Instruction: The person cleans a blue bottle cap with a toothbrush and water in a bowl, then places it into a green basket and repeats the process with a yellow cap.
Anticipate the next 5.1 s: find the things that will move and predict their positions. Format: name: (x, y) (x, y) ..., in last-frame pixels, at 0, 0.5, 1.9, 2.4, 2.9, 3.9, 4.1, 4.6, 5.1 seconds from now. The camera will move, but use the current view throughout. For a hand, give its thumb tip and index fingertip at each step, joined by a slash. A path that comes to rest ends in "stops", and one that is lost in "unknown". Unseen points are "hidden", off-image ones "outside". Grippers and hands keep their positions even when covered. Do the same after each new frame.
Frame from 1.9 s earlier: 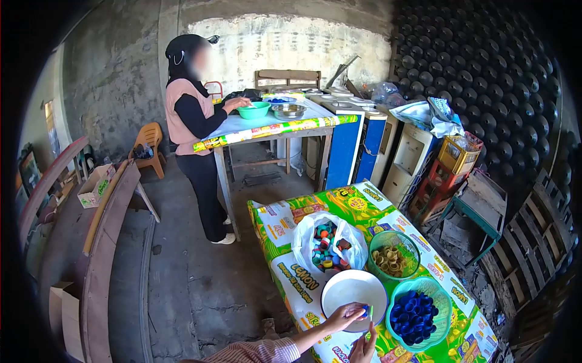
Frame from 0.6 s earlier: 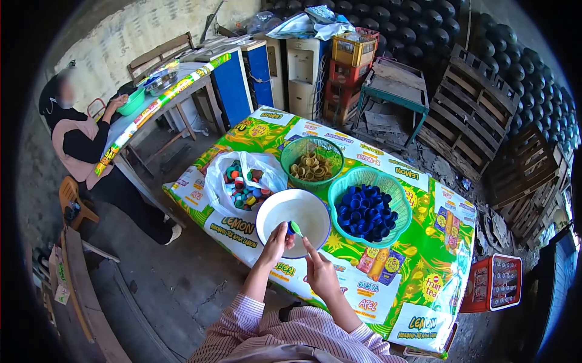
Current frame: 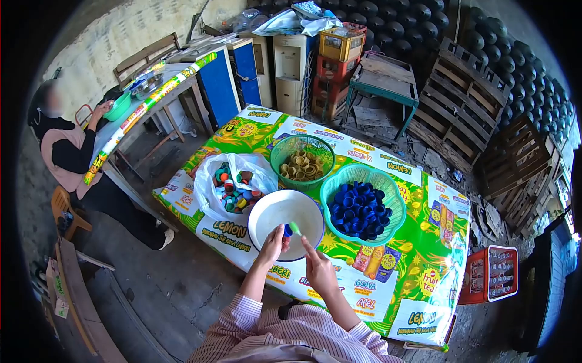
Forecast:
left hand: (280, 224)/(291, 233) (279, 223)/(290, 235) (281, 233)/(286, 227) (285, 238)/(284, 226) (284, 235)/(285, 225) (291, 238)/(293, 226) (287, 233)/(288, 220) (289, 234)/(289, 222) (286, 235)/(289, 225)

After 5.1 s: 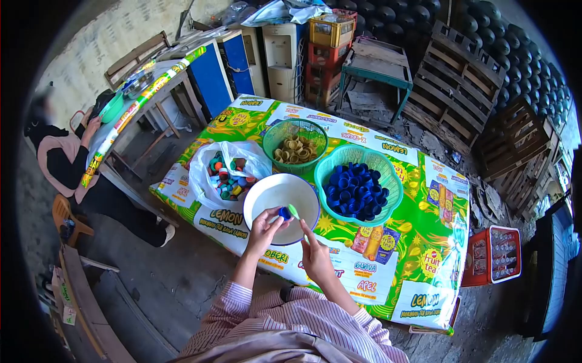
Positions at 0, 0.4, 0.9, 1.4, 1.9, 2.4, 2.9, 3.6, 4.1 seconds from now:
green and white toothbrush: (301, 222) (293, 229) (293, 231) (296, 231) (309, 230) (327, 229) (333, 241) (228, 145) (228, 140)
blue bottle cap: (285, 213) (279, 217) (279, 219) (282, 220) (271, 220) (311, 195) hidden hidden hidden
left hand: (281, 218)/(283, 208) (278, 223)/(278, 213) (274, 222)/(278, 214) (279, 223)/(281, 217) (273, 228)/(275, 218) (313, 204)/(315, 191) (284, 193)/(272, 169) (210, 163)/(189, 147) (218, 156)/(219, 150)
right hand: (303, 245)/(304, 222) (301, 249)/(298, 228) (298, 252)/(294, 232) (303, 250)/(299, 230) (313, 250)/(313, 230) (325, 256)/(331, 233) (322, 259)/(336, 239) (222, 170)/(232, 144) (226, 160)/(234, 129)

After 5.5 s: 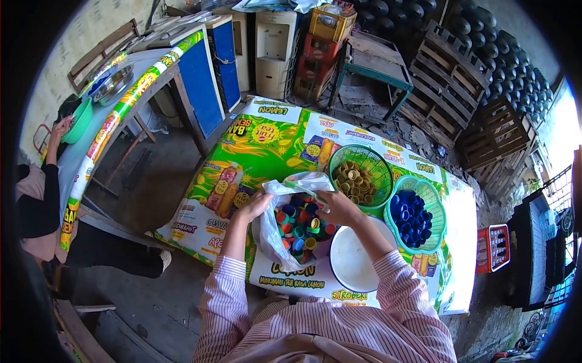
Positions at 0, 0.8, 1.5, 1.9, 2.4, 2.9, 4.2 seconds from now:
green and white toothbrush: (307, 191) (306, 200) (318, 199) (362, 252) (412, 280) (435, 285) (431, 270)
blue bottle cap: hidden hidden hidden (346, 258) (365, 277) (368, 264) (375, 261)
left hand: (276, 190)/(278, 185) (268, 196)/(268, 188) (274, 204)/(259, 186) (335, 267)/(330, 253) (370, 284)/(362, 271) (366, 269)/(371, 247) (376, 259)/(369, 263)
right hand: (320, 214)/(315, 195) (315, 224)/(311, 203) (321, 223)/(322, 204) (342, 266)/(354, 245) (387, 297)/(402, 278) (412, 303)/(423, 287) (415, 292)/(422, 273)

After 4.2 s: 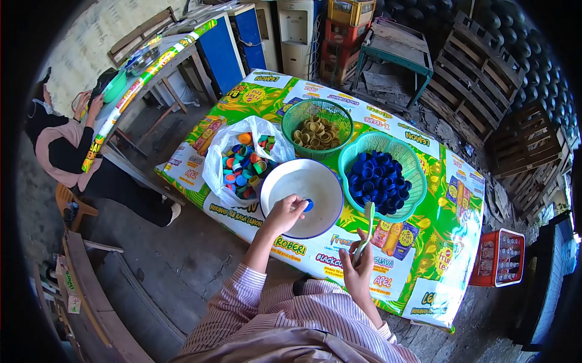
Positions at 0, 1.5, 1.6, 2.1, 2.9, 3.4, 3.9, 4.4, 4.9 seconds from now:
green and white toothbrush: (369, 230) (316, 208) (322, 206) (319, 213) (330, 210) (328, 210) (325, 209) (322, 212) (321, 214)
left hand: (306, 201)/(303, 207) (292, 199)/(293, 207) (292, 200)/(292, 207) (301, 206)/(303, 201) (294, 202)/(302, 201) (295, 202)/(301, 201) stops
right hand: (341, 252)/(357, 232) (322, 229)/(320, 207) (325, 230)/(322, 209) (326, 236)/(325, 214) (332, 231)/(334, 208) (328, 232)/(332, 209) (326, 234)/(330, 211) (328, 235)/(331, 213) (323, 237)/(326, 214)

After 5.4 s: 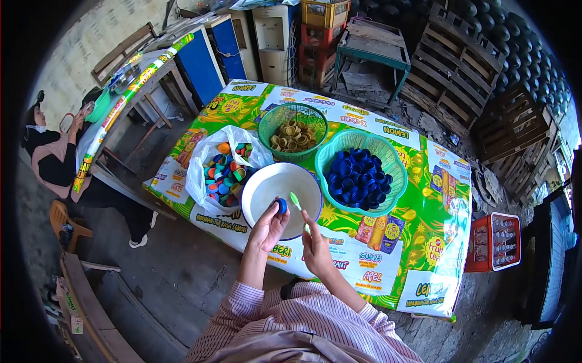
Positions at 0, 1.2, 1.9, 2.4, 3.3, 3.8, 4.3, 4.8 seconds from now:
green and white toothbrush: (302, 212) (302, 212) (300, 212) (303, 213) (298, 215) (293, 208) (293, 204) (293, 201)
blue bottle cap: (280, 206) (283, 207) (280, 204) (280, 204) (279, 203) (276, 200) (272, 193) (278, 192)
left hand: (274, 204)/(279, 198) (278, 209)/(281, 201) (276, 207)/(281, 204) (276, 207)/(281, 204) (272, 204)/(277, 199) (267, 200)/(275, 198) (265, 195)/(273, 192) (270, 193)/(280, 189)
right hand: (305, 234)/(306, 211) (304, 234)/(306, 211) (304, 236)/(305, 213) (305, 233)/(307, 211) (304, 239)/(305, 215) (298, 233)/(298, 209) (294, 228)/(297, 205) (294, 225)/(296, 203)

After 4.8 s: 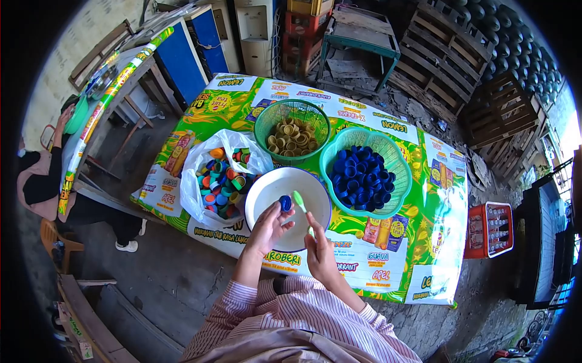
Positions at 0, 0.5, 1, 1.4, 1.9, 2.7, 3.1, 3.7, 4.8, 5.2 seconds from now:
green and white toothbrush: (306, 213) (300, 217) (311, 233) (307, 231) (309, 224) (307, 227) (313, 227) (326, 221) (304, 232) (321, 237)
blue bottle cap: (286, 202) (286, 205) (298, 219) (285, 223) (285, 216) (283, 222) (287, 222) (295, 214) (283, 220) (332, 190)
left hand: (278, 205)/(287, 198) (278, 208)/(289, 199) (288, 220)/(302, 211) (275, 224)/(286, 219) (275, 215)/(289, 213) (278, 211)/(286, 227) (287, 204)/(285, 230) (286, 200)/(301, 219) (274, 221)/(286, 219) (334, 199)/(332, 184)
right hand: (309, 238)/(309, 216) (308, 243)/(305, 220) (323, 254)/(316, 234) (319, 250)/(311, 231) (316, 243)/(310, 222) (332, 247)/(310, 228) (340, 243)/(316, 228) (333, 244)/(331, 220) (312, 254)/(308, 233) (329, 264)/(326, 243)

